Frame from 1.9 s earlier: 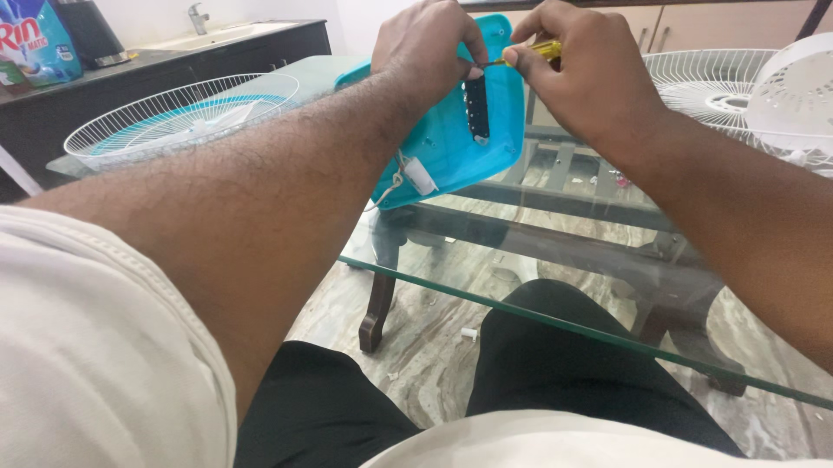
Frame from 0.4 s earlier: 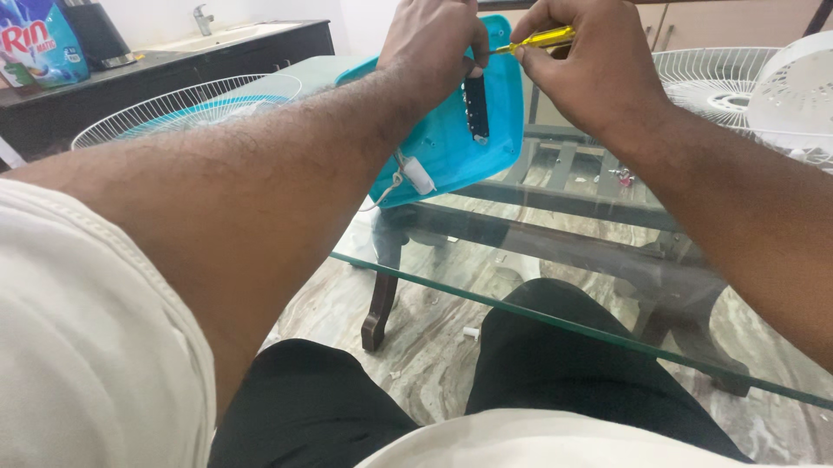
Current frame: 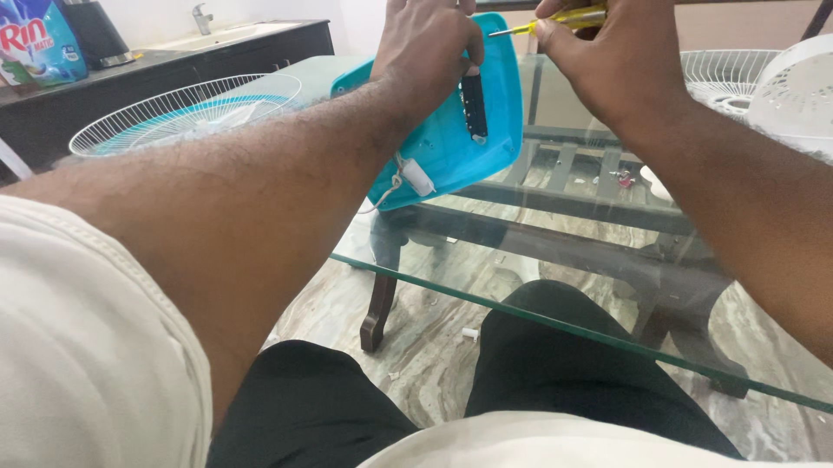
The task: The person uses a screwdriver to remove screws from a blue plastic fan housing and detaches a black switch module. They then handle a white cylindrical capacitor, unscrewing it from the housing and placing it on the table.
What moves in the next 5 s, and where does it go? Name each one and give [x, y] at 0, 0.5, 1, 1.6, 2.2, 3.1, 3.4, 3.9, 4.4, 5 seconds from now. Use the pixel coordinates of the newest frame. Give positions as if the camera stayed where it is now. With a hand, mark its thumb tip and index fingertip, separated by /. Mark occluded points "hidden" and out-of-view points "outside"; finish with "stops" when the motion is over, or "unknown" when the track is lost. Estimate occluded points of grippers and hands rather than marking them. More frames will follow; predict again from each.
yellow-handled screwdriver: [547, 23] [545, 32] [537, 45] [535, 61] [534, 65] [536, 70] [524, 104] [525, 180] [521, 203] [521, 203]
black switch module with white buttons: [474, 103] [474, 103] [474, 103] [474, 103] [472, 118] [473, 190] [473, 194] stops
left hand: [472, 70]/[477, 58] [466, 75]/[472, 68] [471, 77]/[471, 66] [469, 78]/[470, 59] [470, 85]/[474, 76] [464, 145]/[463, 142] [461, 139]/[461, 130] [476, 158]/[478, 144] [478, 160]/[476, 158] [476, 149]/[480, 169]
right hand: [541, 33]/[549, 23] [533, 38]/[539, 31] [526, 45]/[531, 40] [521, 61]/[522, 58] [520, 64]/[522, 57] [519, 76]/[521, 69] [517, 115]/[514, 107] [520, 183]/[539, 183] [496, 180]/[507, 168] [480, 166]/[485, 153]

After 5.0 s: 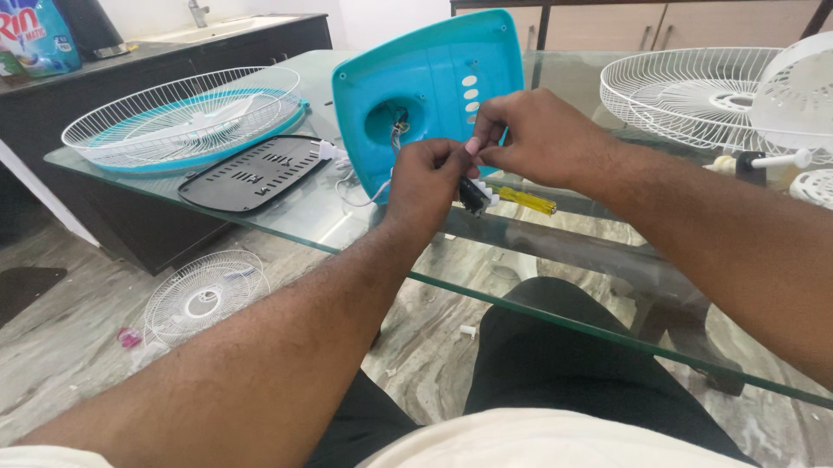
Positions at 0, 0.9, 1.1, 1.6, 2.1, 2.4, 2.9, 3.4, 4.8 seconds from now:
left hand: [474, 144]/[479, 163] [476, 145]/[481, 165] [478, 146]/[483, 167] [473, 141]/[481, 168] [472, 139]/[481, 168] [472, 140]/[481, 168] [473, 143]/[481, 169] [474, 144]/[481, 171] [459, 149]/[451, 141]
right hand: [478, 160]/[483, 147] [569, 154]/[565, 150] [568, 157]/[565, 155] [562, 160]/[558, 156] [578, 155]/[580, 152] [586, 150]/[590, 146] [590, 145]/[577, 149] [605, 146]/[593, 146] [486, 179]/[497, 168]

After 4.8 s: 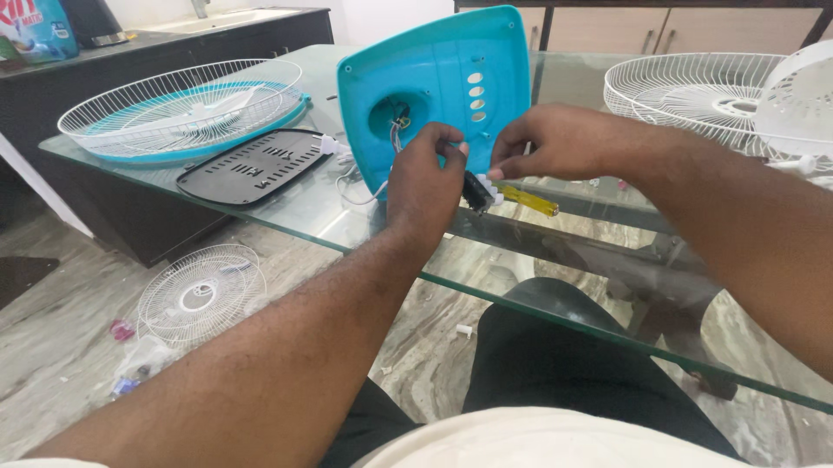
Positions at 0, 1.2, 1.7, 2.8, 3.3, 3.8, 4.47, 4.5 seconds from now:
black switch module with white buttons: [476, 191] [508, 151] [505, 158] [488, 148] stops
left hand: [464, 148]/[456, 139] [481, 140]/[474, 148] [498, 165]/[496, 158] [490, 175]/[475, 131] [494, 176]/[473, 141] [496, 180]/[473, 141] [506, 169]/[473, 135] [504, 169]/[472, 134]
right hand: [491, 179]/[501, 169] [520, 180]/[518, 132] [501, 184]/[510, 144] [513, 168]/[515, 130] [508, 173]/[517, 126] [508, 175]/[519, 133] [501, 170]/[515, 128] [501, 170]/[515, 128]

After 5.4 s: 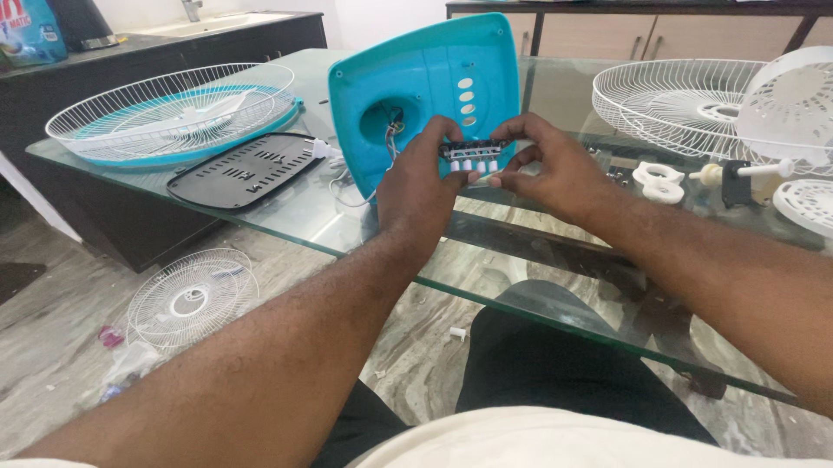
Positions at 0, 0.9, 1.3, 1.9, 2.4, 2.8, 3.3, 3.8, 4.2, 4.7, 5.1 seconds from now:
black switch module with white buttons: [472, 155] [479, 157] [484, 159] [480, 154] [480, 153] [490, 155] [487, 153] [477, 159] [481, 161] [479, 157] [486, 159]
left hand: [476, 175]/[456, 140] [474, 178]/[464, 143] [478, 182]/[470, 143] [473, 176]/[463, 135] [473, 173]/[465, 138] stops
right hand: [492, 186]/[498, 140] [489, 186]/[500, 145] [492, 179]/[508, 148] [503, 174]/[504, 141] [492, 183]/[503, 141] [498, 175]/[510, 141] [508, 173]/[509, 139] [494, 185]/[500, 147] [490, 182]/[497, 147] [492, 189]/[494, 143] [504, 176]/[504, 143]

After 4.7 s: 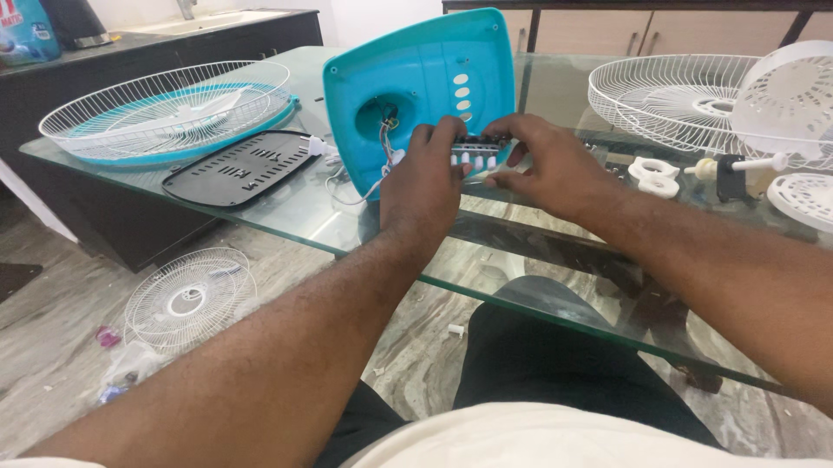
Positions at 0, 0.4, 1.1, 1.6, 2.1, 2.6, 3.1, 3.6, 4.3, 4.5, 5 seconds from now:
right hand: [489, 183]/[491, 137] [501, 170]/[502, 137] [489, 181]/[493, 140] [494, 173]/[497, 139] [487, 173]/[495, 141] [488, 179]/[500, 137] [494, 174]/[503, 145] [487, 182]/[499, 143] [489, 175]/[501, 140] [483, 176]/[501, 141] [488, 167]/[500, 142]

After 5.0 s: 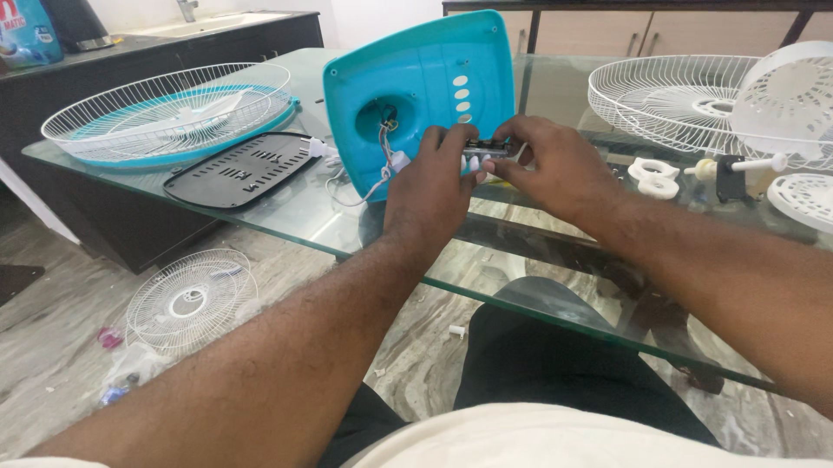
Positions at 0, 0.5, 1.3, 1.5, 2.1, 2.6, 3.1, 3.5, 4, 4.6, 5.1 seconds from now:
black switch module with white buttons: [484, 155] [480, 155] [483, 155] [483, 155] [478, 154] [472, 146] [464, 142] [478, 156] [474, 163] [482, 158] [490, 156]
left hand: [482, 178]/[473, 137] [481, 176]/[468, 138] [483, 177]/[472, 138] [482, 177]/[475, 138] [471, 171]/[470, 139] [484, 164]/[460, 134] [482, 155]/[453, 141] [471, 134]/[475, 165] [464, 135]/[478, 173] [479, 146]/[478, 181] [488, 155]/[473, 165]
right hand: [488, 169]/[499, 144] [492, 176]/[498, 142] [485, 183]/[500, 142] [487, 180]/[502, 142] [488, 177]/[496, 138] [497, 155]/[510, 114] [504, 151]/[510, 115] [489, 166]/[492, 135] [485, 175]/[497, 145] [473, 181]/[474, 144] [492, 168]/[502, 150]

